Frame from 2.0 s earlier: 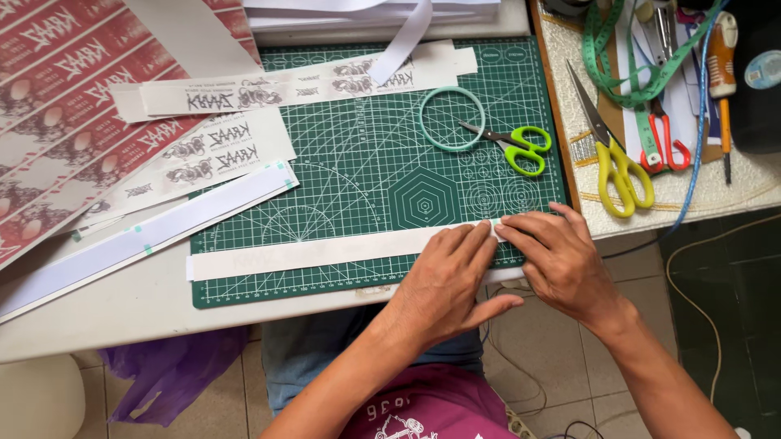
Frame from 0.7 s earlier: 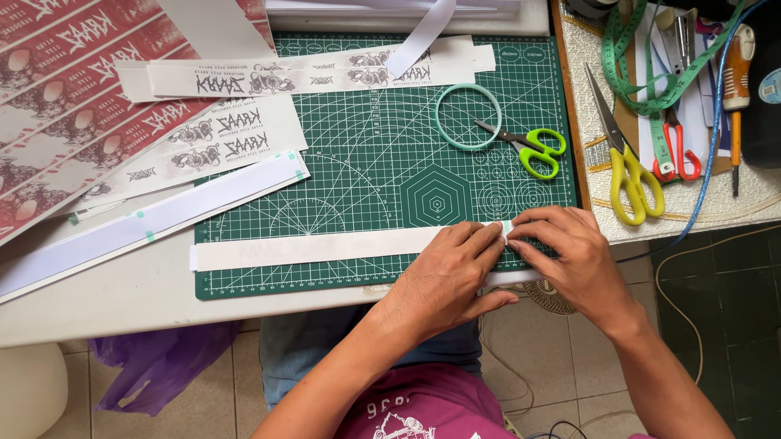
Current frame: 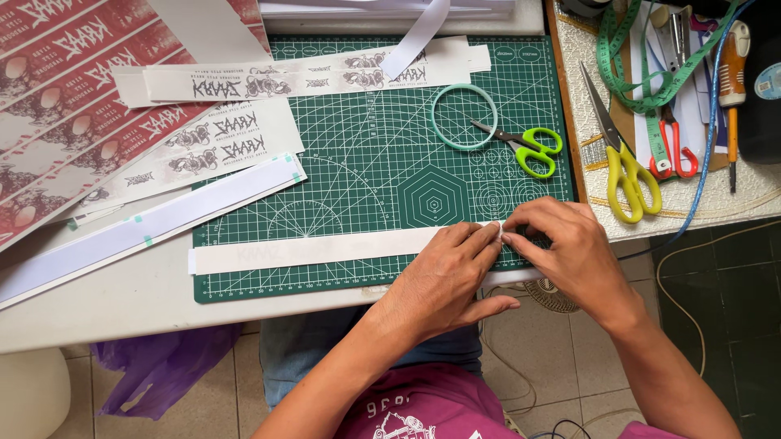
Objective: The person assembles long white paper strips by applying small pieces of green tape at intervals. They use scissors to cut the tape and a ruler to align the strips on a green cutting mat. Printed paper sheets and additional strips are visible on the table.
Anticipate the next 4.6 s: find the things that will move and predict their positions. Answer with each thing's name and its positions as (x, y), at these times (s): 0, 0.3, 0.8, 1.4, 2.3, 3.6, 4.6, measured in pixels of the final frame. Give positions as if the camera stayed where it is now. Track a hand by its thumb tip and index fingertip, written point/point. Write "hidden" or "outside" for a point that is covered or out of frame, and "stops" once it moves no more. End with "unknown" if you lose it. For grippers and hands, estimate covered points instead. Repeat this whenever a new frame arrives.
left hand: (517, 305)/(491, 236) (517, 309)/(492, 237) (513, 301)/(495, 236) (509, 303)/(493, 240) (378, 313)/(347, 255) (379, 309)/(345, 255) (379, 317)/(345, 257)
right hand: (508, 239)/(511, 226) (514, 235)/(515, 223) (517, 275)/(510, 245) (529, 265)/(515, 233) (393, 252)/(371, 227) (382, 244)/(354, 218) (391, 284)/(365, 268)

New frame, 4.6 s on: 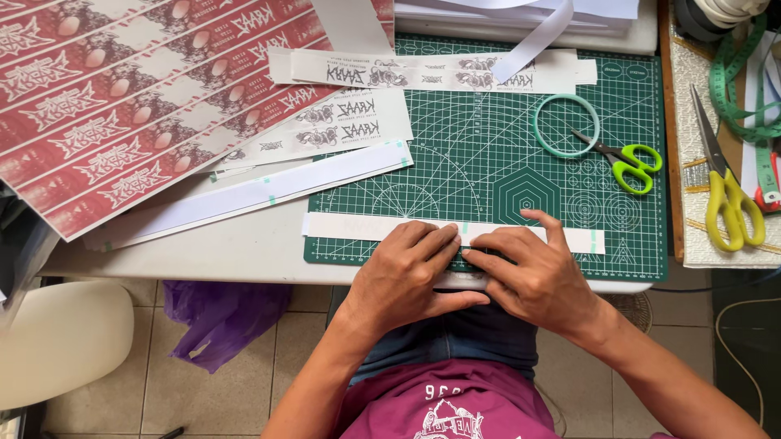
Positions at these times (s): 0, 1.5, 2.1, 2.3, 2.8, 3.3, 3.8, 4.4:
right hand: (488, 274)/(468, 254) (473, 250)/(475, 240) (469, 242)/(472, 233) (469, 237)/(473, 222) (477, 274)/(468, 240) (487, 268)/(469, 236) (493, 263)/(469, 233) (495, 260)/(474, 228)

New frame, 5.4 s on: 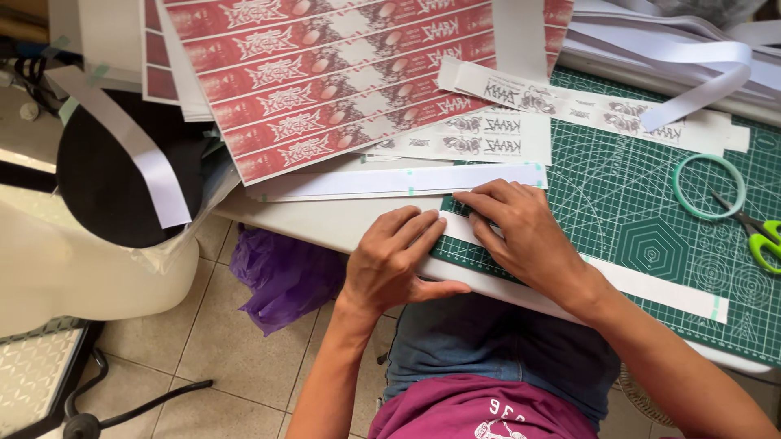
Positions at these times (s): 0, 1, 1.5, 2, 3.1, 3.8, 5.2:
left hand: (466, 283)/(437, 220) (466, 280)/(434, 220) (465, 291)/(433, 221) (460, 301)/(429, 230) (463, 300)/(430, 229) (460, 305)/(431, 226) (457, 308)/(428, 227)
right hand: (472, 220)/(459, 197) (460, 221)/(442, 194) (467, 234)/(437, 194) (459, 263)/(430, 215) (476, 264)/(452, 229) (442, 250)/(447, 238) (446, 230)/(447, 220)

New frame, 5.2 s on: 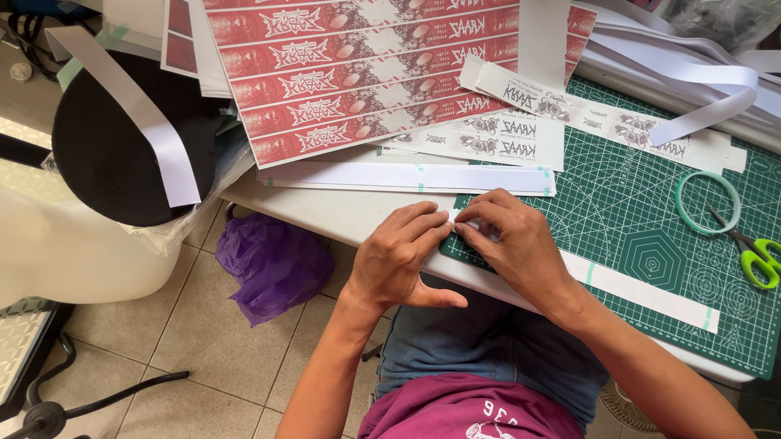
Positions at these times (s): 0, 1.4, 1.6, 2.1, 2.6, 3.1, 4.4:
white paper strip with ribbon backing: (589, 273) (594, 275) (594, 274) (595, 272) (599, 274) (595, 268) (611, 290)
left hand: (470, 306)/(443, 224) (474, 308)/(447, 230) (473, 306)/(448, 229) (478, 303)/(449, 229) (478, 304)/(450, 230) (474, 300)/(446, 228) (500, 306)/(475, 227)
right hand: (461, 228)/(462, 219) (470, 226)/(466, 208) (482, 247)/(470, 221) (477, 257)/(465, 226) (483, 252)/(465, 219) (476, 253)/(461, 220) (762, 402)/outside

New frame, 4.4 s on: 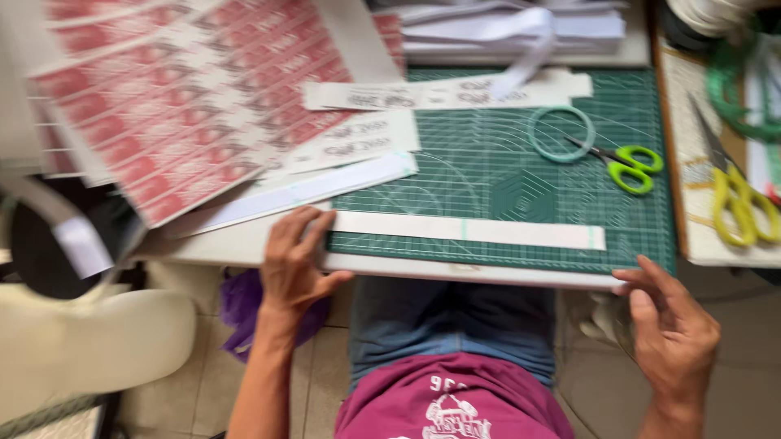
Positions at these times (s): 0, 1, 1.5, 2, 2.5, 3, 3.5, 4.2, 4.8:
white paper strip with ribbon backing: (464, 229) (467, 251) (493, 270) (471, 245) (432, 234) (385, 206) (326, 197) (306, 199) (300, 191)
left hand: (359, 272)/(328, 212) (311, 235)/(303, 211) (434, 264)/(436, 251) (353, 247)/(362, 218) (300, 250)/(306, 218) (247, 234)/(233, 202) (194, 239)/(178, 237) (176, 249)/(167, 240) (168, 238)/(152, 233)
right hand: (635, 290)/(639, 255) (596, 301)/(591, 283) (672, 305)/(691, 284) (641, 253)/(667, 197) (586, 231)/(611, 176) (522, 189)/(538, 136) (428, 166)/(430, 122) (402, 167)/(401, 133) (397, 154)/(394, 122)

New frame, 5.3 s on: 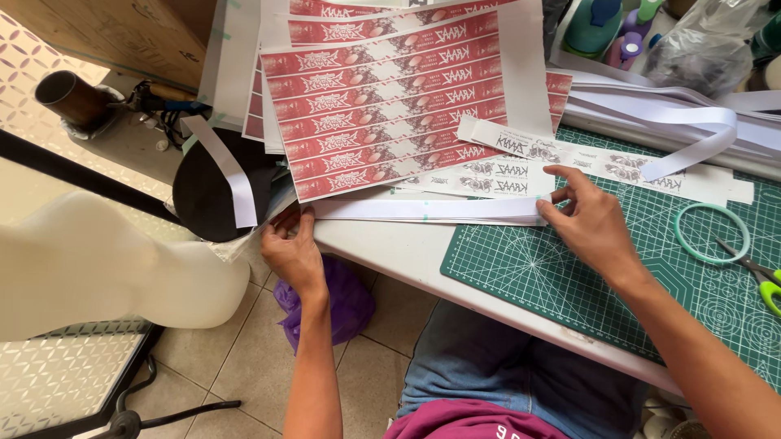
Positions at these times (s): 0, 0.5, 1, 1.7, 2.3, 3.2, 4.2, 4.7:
white paper strip with black print: (585, 159) (585, 159) (585, 159) (585, 159) (577, 152) outside (586, 282) (588, 295)
left hand: (308, 211)/(292, 208) (332, 227)/(322, 219) (455, 272)/(430, 210) (450, 270)/(426, 204) (449, 265)/(425, 205) (445, 265)/(422, 209) (491, 309)/(483, 261) (494, 309)/(487, 260)
right hand: (539, 204)/(547, 170) (537, 242)/(543, 207) (530, 251)/(533, 216) (608, 193)/(611, 173) (554, 152)/(565, 132) outside (581, 309)/(579, 269) (778, 362)/outside

